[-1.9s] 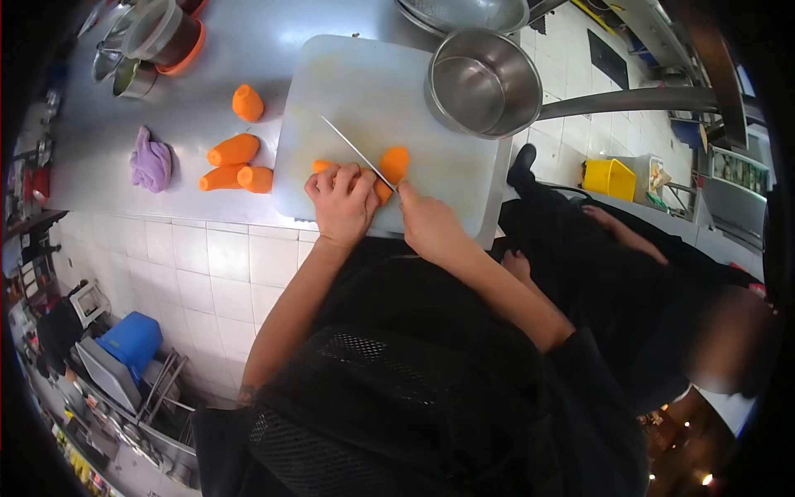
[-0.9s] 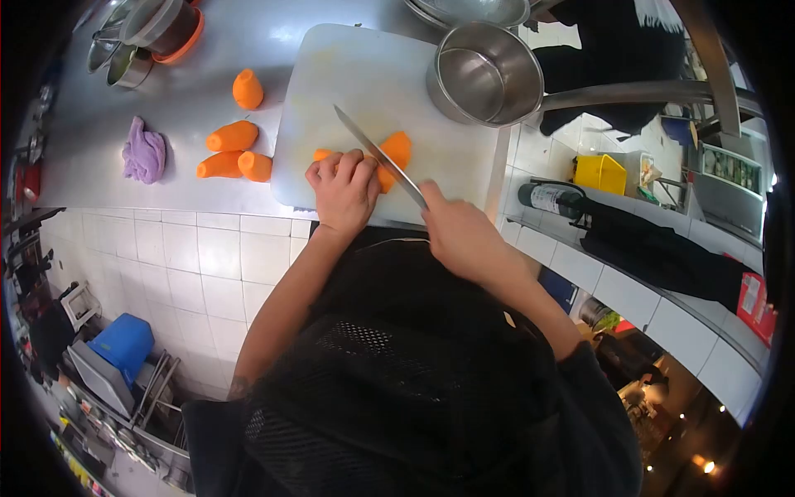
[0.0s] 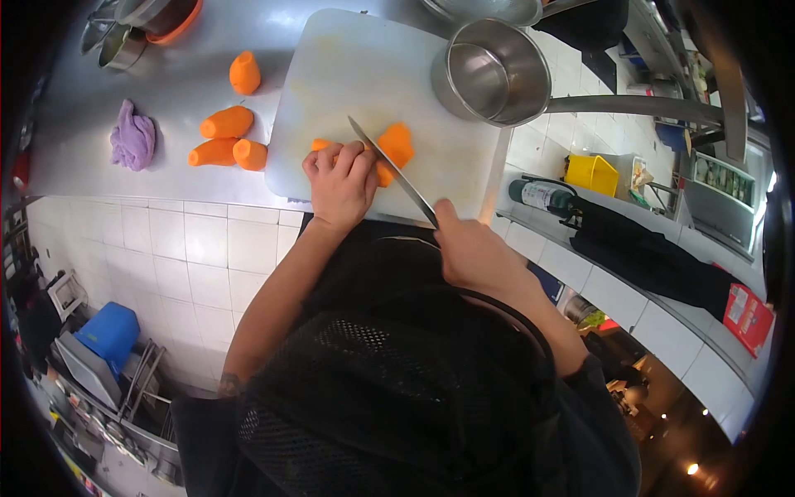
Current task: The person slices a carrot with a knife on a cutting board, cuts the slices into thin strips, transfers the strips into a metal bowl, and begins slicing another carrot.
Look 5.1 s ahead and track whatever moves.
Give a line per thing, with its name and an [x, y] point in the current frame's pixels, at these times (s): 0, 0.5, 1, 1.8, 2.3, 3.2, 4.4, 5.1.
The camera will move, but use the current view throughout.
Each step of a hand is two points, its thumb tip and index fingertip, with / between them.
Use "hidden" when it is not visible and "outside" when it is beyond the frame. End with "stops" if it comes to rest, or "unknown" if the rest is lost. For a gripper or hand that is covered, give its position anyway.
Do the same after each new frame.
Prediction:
kitchen knife: [397, 174] [391, 166] [371, 142] [379, 157] [365, 143] [371, 150] [392, 190] [375, 141]
right hand: [452, 247]/[446, 223] [440, 227]/[438, 198] [404, 189]/[409, 172] [417, 208]/[424, 190] [406, 204]/[404, 187] [406, 201]/[404, 179] [437, 268]/[439, 247] [410, 190]/[408, 173]

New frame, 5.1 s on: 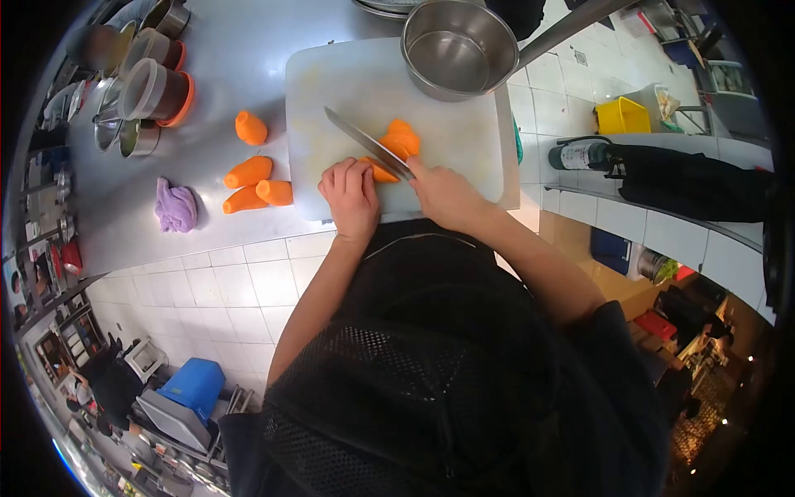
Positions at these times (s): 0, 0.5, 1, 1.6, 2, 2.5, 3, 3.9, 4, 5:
kitchen knife: [376, 149] [373, 169] [373, 153] [365, 163] [373, 165] [367, 161] [367, 160] [370, 163] [372, 170] [374, 175]
right hand: [423, 183]/[416, 168] [430, 218]/[427, 203] [416, 185]/[407, 163] [416, 199]/[409, 182] [433, 207]/[427, 191] [411, 196]/[409, 181] [420, 198]/[414, 182] [427, 202]/[421, 187] [436, 211]/[429, 197] [439, 218]/[434, 206]

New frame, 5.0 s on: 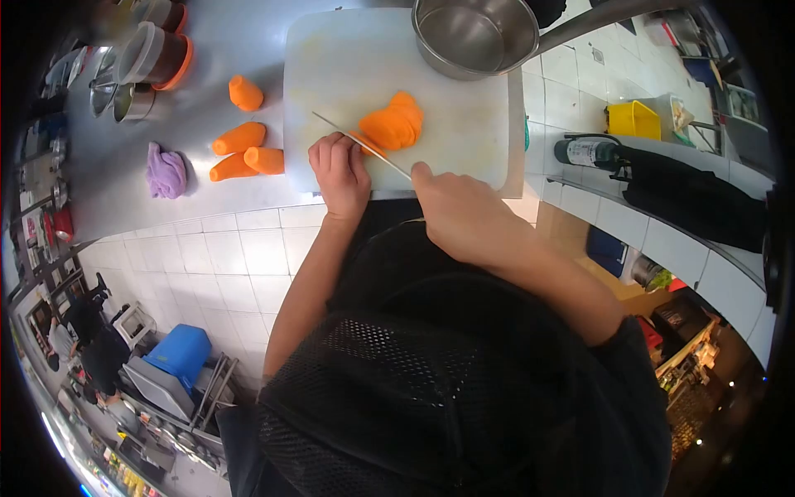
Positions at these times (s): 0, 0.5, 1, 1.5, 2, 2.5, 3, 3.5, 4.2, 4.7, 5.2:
kitchen knife: [370, 149] [364, 131] [356, 140] [361, 143] [352, 133] [366, 149] [352, 132] [352, 143] [366, 149] [344, 131] [347, 138]
right hand: [437, 201]/[432, 188] [411, 162]/[410, 151] [415, 183]/[411, 169] [431, 189]/[419, 169] [404, 174]/[400, 159] [439, 200]/[430, 181] [406, 167]/[401, 153] [414, 183]/[408, 169] [438, 194]/[432, 180] [396, 168]/[394, 155] [402, 176]/[400, 164]

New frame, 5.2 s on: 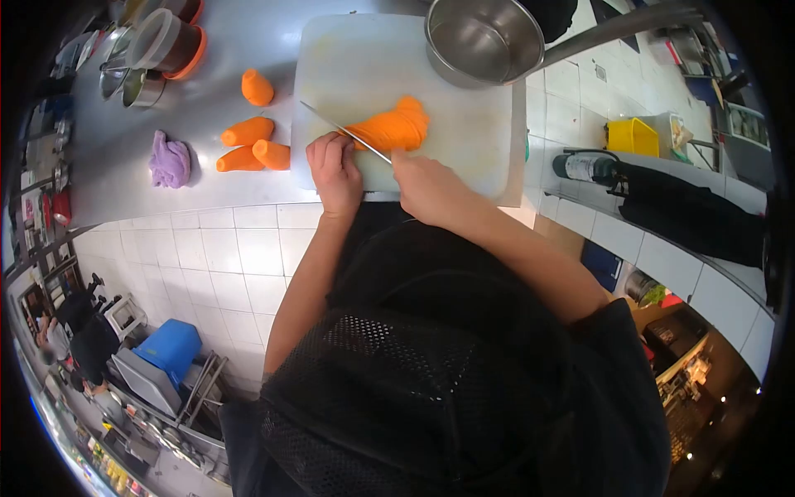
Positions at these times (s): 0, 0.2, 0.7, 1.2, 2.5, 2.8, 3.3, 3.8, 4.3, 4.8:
kitchen knife: [355, 138] [357, 135] [356, 137] [354, 133] [339, 131] [339, 133] [389, 104] [479, 136] stops
left hand: [348, 143]/[348, 139] [349, 140]/[349, 136] [346, 143]/[347, 138] [340, 141]/[341, 135] [337, 140]/[338, 135] [338, 142]/[334, 134] [342, 141]/[333, 121] [440, 125]/[403, 85] [436, 124]/[429, 102] [430, 120]/[429, 102]
right hand: [407, 178]/[405, 167] [398, 168]/[402, 160] [403, 176]/[408, 167] [403, 171]/[410, 163] [373, 163]/[381, 156] [375, 166]/[382, 160] [439, 150]/[446, 127] [500, 174]/[503, 160] stops

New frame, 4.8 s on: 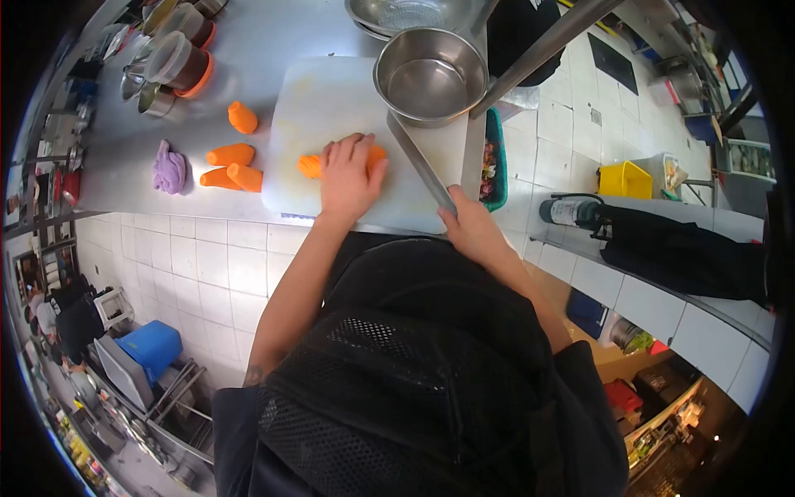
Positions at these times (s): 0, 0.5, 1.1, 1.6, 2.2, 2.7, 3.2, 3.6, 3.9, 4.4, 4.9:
kitchen knife: [425, 171] [400, 162] [386, 158] [378, 150] [363, 138] [385, 161] [383, 156] [379, 166] [377, 166] [368, 158] [357, 146]
left hand: [378, 156]/[377, 139] [367, 157]/[366, 147] [365, 158]/[363, 147] [365, 156]/[362, 145] [365, 158]/[361, 149] [364, 156]/[359, 145] [359, 166]/[361, 153] stops
right hand: [443, 207]/[450, 195] [439, 195]/[437, 183] [427, 186]/[431, 178] [421, 181]/[422, 171] [399, 168]/[403, 160] [417, 197]/[421, 184] [424, 199]/[421, 181] [426, 214]/[421, 199] [422, 203]/[418, 187] [413, 194]/[410, 181] [407, 182]/[402, 167]

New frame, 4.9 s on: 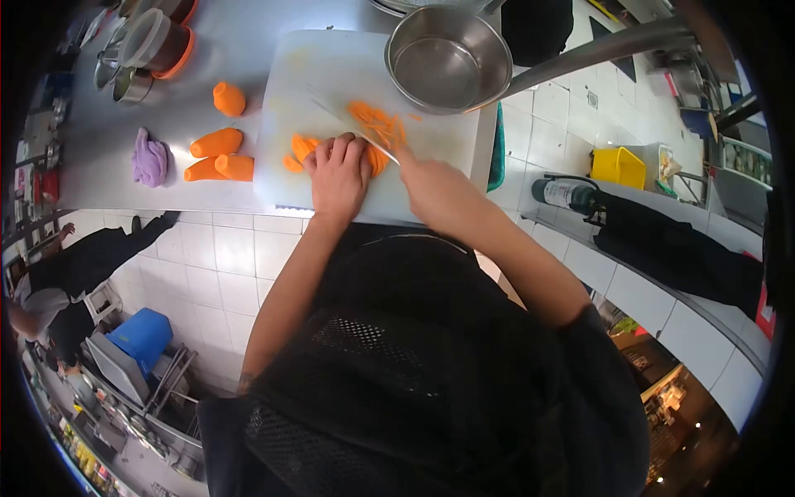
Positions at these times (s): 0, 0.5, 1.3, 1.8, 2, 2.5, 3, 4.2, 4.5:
kitchen knife: [364, 135] [379, 152] [360, 139] [360, 133] [379, 131] [365, 151] [365, 144] [359, 141] [369, 150]
left hand: [365, 152]/[363, 137] [362, 150]/[359, 138] [364, 157]/[359, 143] [357, 162]/[358, 147] [356, 162]/[358, 146] [359, 162]/[356, 147] [358, 161]/[356, 145] [348, 161]/[349, 146] [350, 161]/[353, 146]
right hand: [419, 177]/[414, 160] [417, 188]/[415, 175] [396, 178]/[399, 167] [393, 175]/[397, 157] [411, 177]/[415, 161] [407, 201]/[410, 191] [396, 183]/[401, 177] [385, 183]/[391, 166] [400, 200]/[408, 184]

